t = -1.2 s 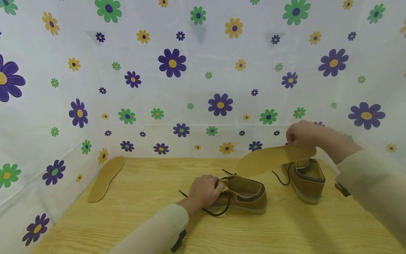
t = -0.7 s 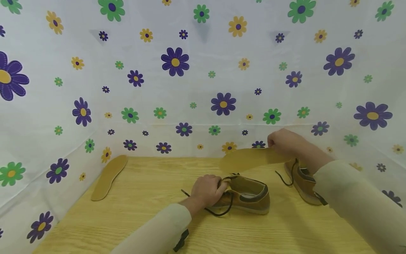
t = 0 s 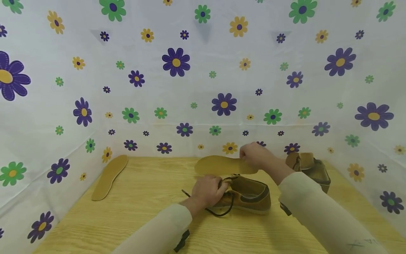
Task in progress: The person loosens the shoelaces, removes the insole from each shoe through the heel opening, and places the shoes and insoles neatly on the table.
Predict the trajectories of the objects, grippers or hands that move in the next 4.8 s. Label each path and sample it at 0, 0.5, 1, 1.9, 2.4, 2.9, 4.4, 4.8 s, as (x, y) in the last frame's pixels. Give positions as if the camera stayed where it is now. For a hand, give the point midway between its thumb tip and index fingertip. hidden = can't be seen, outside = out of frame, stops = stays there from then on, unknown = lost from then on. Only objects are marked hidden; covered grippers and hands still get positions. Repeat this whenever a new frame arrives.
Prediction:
tan insole: (226, 165) (215, 173) (215, 173) (215, 173) (215, 173) (217, 174) (203, 176) (198, 176)
brown leather shoe with dark laces: (237, 198) (237, 198) (235, 199) (232, 197) (234, 197) (237, 196) (256, 199) (262, 191)
left hand: (217, 179) (216, 178) (216, 183) (217, 179) (207, 171) (207, 177) (185, 178) (204, 179)
right hand: (235, 157) (216, 160) (229, 179) (235, 195) (243, 199) (244, 200) (261, 197) (265, 186)

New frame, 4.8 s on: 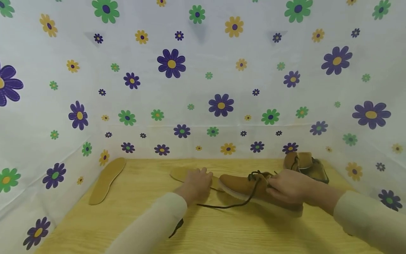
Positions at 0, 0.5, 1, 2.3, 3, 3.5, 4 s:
tan insole: (196, 177) (198, 177) (203, 174) (183, 178) (164, 178) (150, 179) (137, 179)
brown leather shoe with dark laces: (260, 192) (271, 161) (287, 153) (334, 153) (344, 165) (342, 171) (339, 184)
left hand: (202, 180) (218, 180) (208, 180) (176, 192) (159, 192) (147, 192) (136, 190)
right hand: (263, 187) (270, 160) (284, 150) (323, 148) (331, 162) (328, 169) (319, 174)

